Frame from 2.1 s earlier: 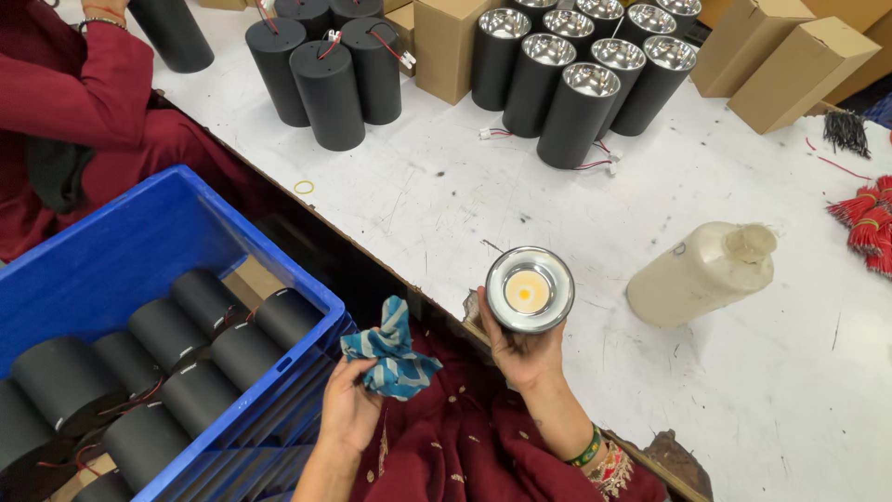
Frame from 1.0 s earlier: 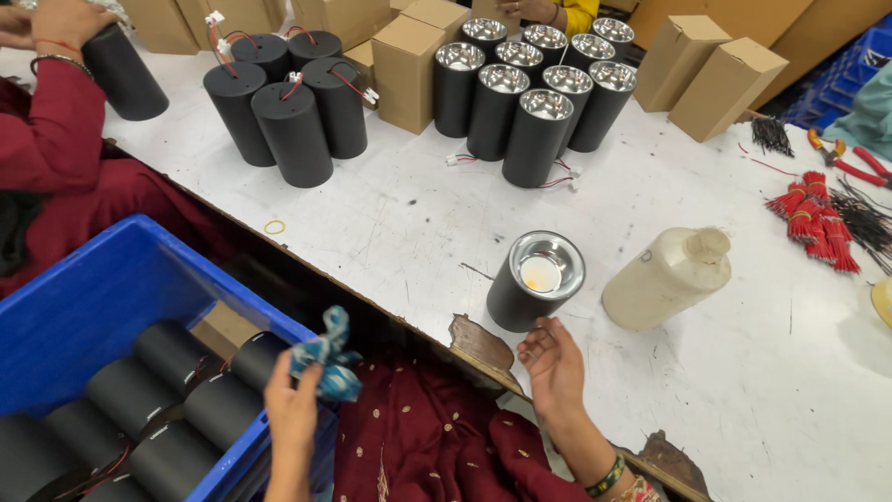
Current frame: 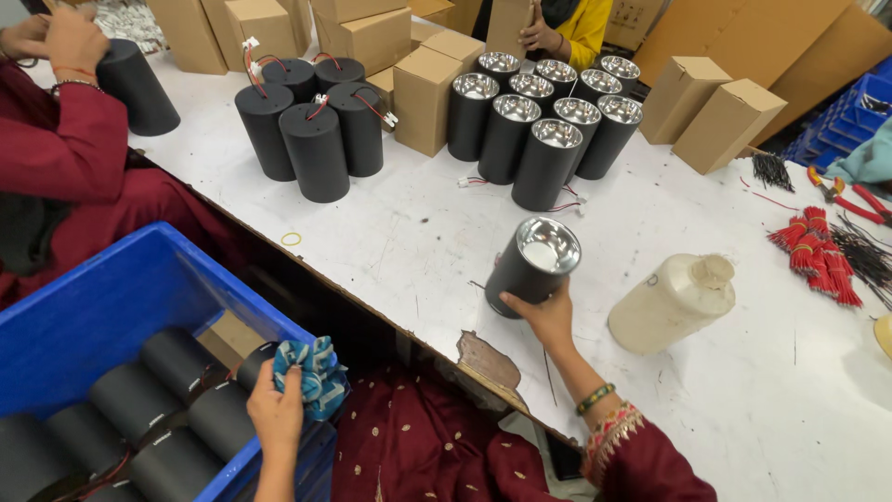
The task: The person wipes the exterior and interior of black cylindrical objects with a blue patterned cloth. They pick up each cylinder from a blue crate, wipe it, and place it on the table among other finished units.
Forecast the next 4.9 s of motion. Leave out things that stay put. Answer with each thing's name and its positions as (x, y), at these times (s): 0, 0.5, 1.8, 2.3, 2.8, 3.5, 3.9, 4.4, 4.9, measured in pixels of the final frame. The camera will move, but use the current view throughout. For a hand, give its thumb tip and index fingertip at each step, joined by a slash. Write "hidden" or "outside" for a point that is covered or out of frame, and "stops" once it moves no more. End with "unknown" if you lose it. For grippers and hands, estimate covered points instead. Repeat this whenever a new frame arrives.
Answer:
blue patterned cloth: (312, 375) (310, 373) (310, 374) (312, 369) (319, 372) (310, 364) (319, 352) (527, 287) (584, 314)
black cylindrical lamp: (531, 268) (490, 214) (456, 121) (453, 130) stops
black cylindrical lamp: (315, 152) (315, 152) (315, 152) (315, 152) (303, 143) (430, 230) (515, 313) (526, 324) (510, 309)
left hand: (296, 367)/(291, 363) (293, 361)/(291, 358) (294, 371)/(291, 362) (299, 363)/(296, 356) (304, 370)/(304, 363) (291, 356)/(291, 353) (291, 358)/(294, 336) (522, 315)/(526, 272) (577, 336)/(592, 297)
right hand: (505, 296)/(547, 267) (468, 244)/(506, 215) (428, 144)/(480, 139) (356, 174)/(390, 146) (276, 145)/(318, 99) (422, 245)/(450, 175) (510, 339)/(538, 262) (511, 357)/(543, 285) (517, 341)/(529, 300)

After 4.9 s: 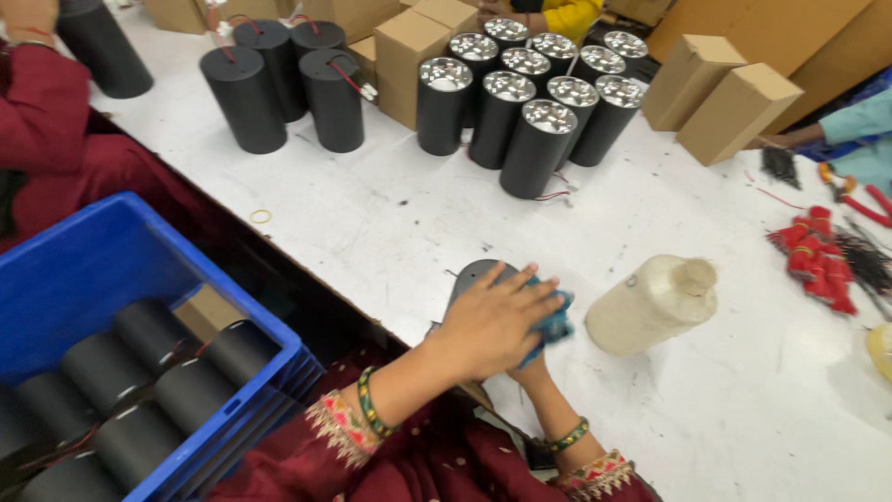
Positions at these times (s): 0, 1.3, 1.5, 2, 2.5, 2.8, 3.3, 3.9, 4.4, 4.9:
blue patterned cloth: (545, 314) (481, 289) (478, 298) (462, 296) (493, 286) (511, 275) (442, 321) (450, 306) (429, 388) (441, 445)
black cylindrical lamp: (482, 300) (489, 319) (485, 324) (484, 315) (486, 325) (485, 324) (482, 305) (476, 367) (488, 343) (470, 358)
left hand: (535, 336)/(556, 296) (501, 281)/(518, 254) (499, 298)/(522, 262) (436, 304)/(466, 293) (499, 336)/(535, 327) (489, 290)/(517, 263) (458, 345)/(450, 298) (452, 348)/(457, 283) (445, 439)/(445, 381) (399, 399)/(448, 392)
right hand: (485, 334)/(500, 292) (470, 342)/(505, 284) (474, 351)/(500, 291) (469, 348)/(503, 288) (471, 350)/(496, 299) (472, 346)/(501, 292) (481, 331)/(499, 284) (526, 338)/(477, 314) (530, 325)/(480, 306) (527, 339)/(458, 307)

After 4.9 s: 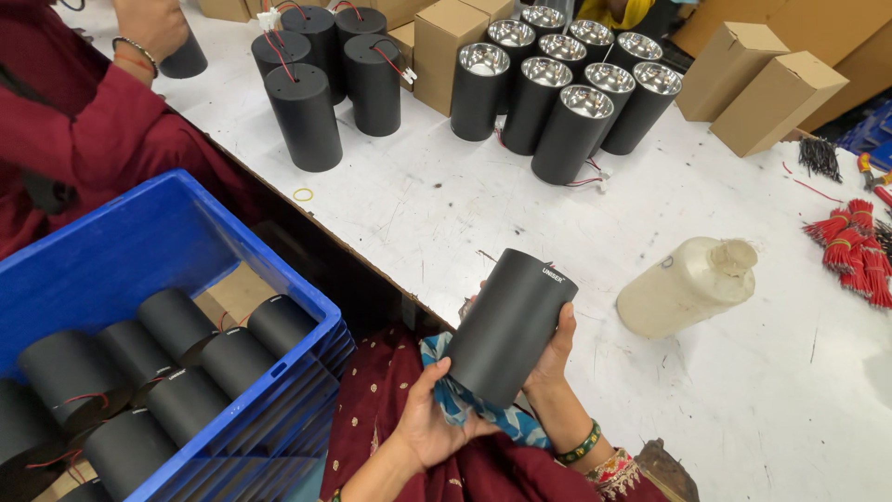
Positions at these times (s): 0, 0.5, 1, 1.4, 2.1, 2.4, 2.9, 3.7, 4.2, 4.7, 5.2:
blue patterned cloth: (481, 406) (477, 372) (502, 317) (485, 348) (468, 365) (462, 349) (445, 403) (417, 331) (476, 367) (467, 307) (500, 365)
black cylindrical lamp: (507, 329) (512, 319) (493, 378) (486, 342) (489, 345) (497, 357) (501, 337) (488, 364) (484, 369) (481, 373) (500, 344)
left hand: (443, 360)/(487, 359) (506, 444)/(510, 387) (526, 356)/(536, 304) (531, 392)/(542, 343) (515, 407)/(534, 344) (486, 367)/(473, 306) (436, 364)/(467, 360) (370, 299)/(433, 278) (460, 395)/(489, 337) (476, 305)/(485, 288) (508, 409)/(532, 351)
right hand: (572, 308)/(502, 276) (569, 307)/(515, 289) (559, 331)/(503, 309) (537, 341)/(497, 318) (546, 330)/(489, 321) (555, 321)/(498, 308) (578, 316)/(501, 286) (546, 327)/(485, 309) (528, 329)/(483, 323) (540, 326)/(484, 320) (549, 330)/(496, 319)

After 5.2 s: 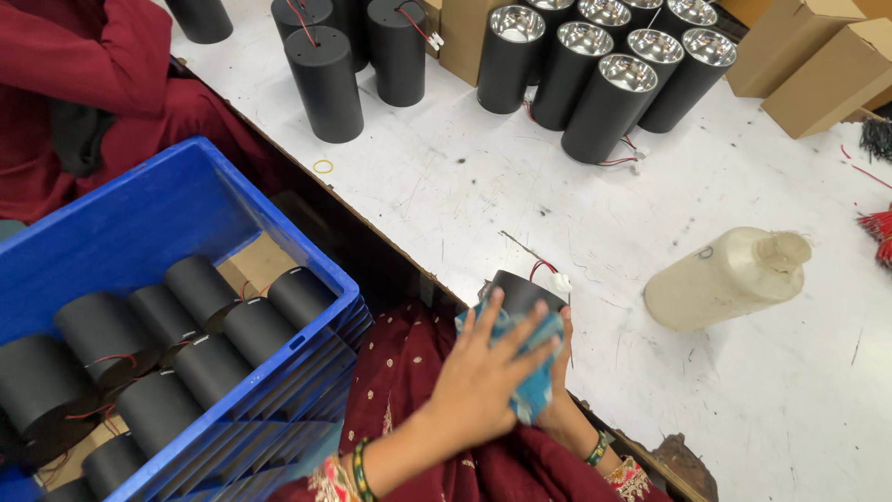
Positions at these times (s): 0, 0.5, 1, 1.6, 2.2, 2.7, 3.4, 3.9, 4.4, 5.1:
blue patterned cloth: (519, 351) (473, 402) (479, 369) (468, 295) (440, 406) (456, 326) (511, 233) (584, 232) (595, 249) (578, 259)
black cylindrical lamp: (519, 328) (516, 340) (522, 335) (495, 372) (501, 339) (517, 313) (545, 258) (542, 265) (544, 269) (533, 269)
left hand: (525, 396)/(554, 339) (454, 378)/(507, 374) (513, 439)/(497, 348) (476, 288)/(498, 283) (431, 373)/(469, 369) (473, 350)/(460, 297) (523, 237)/(511, 202) (580, 274)/(588, 206) (585, 336)/(588, 261) (615, 360)/(619, 259)
right hand: (571, 315)/(514, 301) (588, 299)/(514, 284) (586, 310)/(521, 290) (562, 326)/(498, 308) (570, 300)/(504, 291) (572, 296)/(509, 284) (539, 311)/(604, 245) (515, 298)/(558, 245) (515, 300)/(543, 254) (537, 286)/(554, 253)

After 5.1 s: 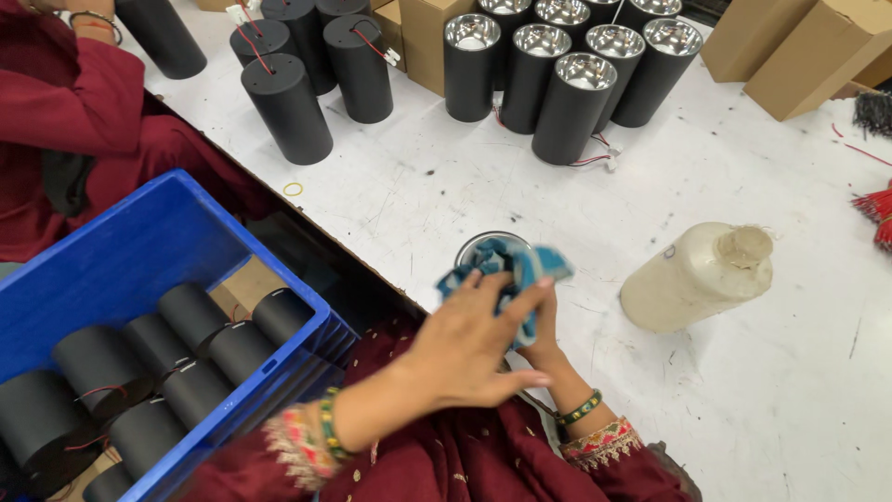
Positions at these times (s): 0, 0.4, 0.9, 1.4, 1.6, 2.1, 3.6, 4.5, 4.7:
blue patterned cloth: (507, 276) (536, 258) (500, 280) (505, 295) (502, 298) (411, 239) (471, 325) (481, 301) (475, 345)
black cylindrical lamp: (492, 283) (499, 283) (492, 288) (501, 288) (486, 288) (492, 287) (491, 307) stops
left hand: (548, 378)/(545, 275) (585, 347)/(613, 287) (451, 305)/(483, 285) (448, 295)/(467, 285) (473, 346)/(481, 305) (388, 247)/(400, 224) (505, 294)/(523, 290) (483, 305)/(490, 294) (474, 333)/(468, 310)
right hand: (494, 301)/(515, 265) (522, 304)/(508, 287) (467, 317)/(498, 256) (478, 328)/(515, 261) (480, 328)/(506, 274) (475, 329)/(518, 257) (474, 340)/(506, 276) (472, 344)/(512, 267) (474, 344)/(511, 268)

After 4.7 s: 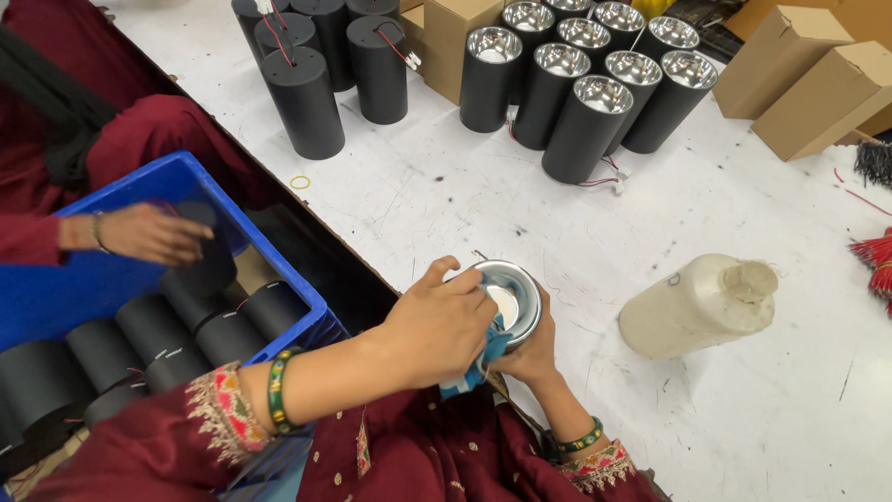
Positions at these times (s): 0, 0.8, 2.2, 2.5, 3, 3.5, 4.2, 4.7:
blue patterned cloth: (481, 356) (504, 323) (505, 275) (438, 338) (483, 294) (470, 286) (474, 247) (418, 383)
left hand: (481, 344)/(476, 320) (523, 382)/(514, 316) (503, 268)/(513, 254) (450, 275)/(454, 267) (517, 292)/(528, 283) (475, 363)/(494, 359) (450, 277)/(472, 289) (399, 356)/(416, 356)
right hand: (476, 353)/(520, 280) (492, 344)/(525, 282) (477, 352)/(512, 275) stops

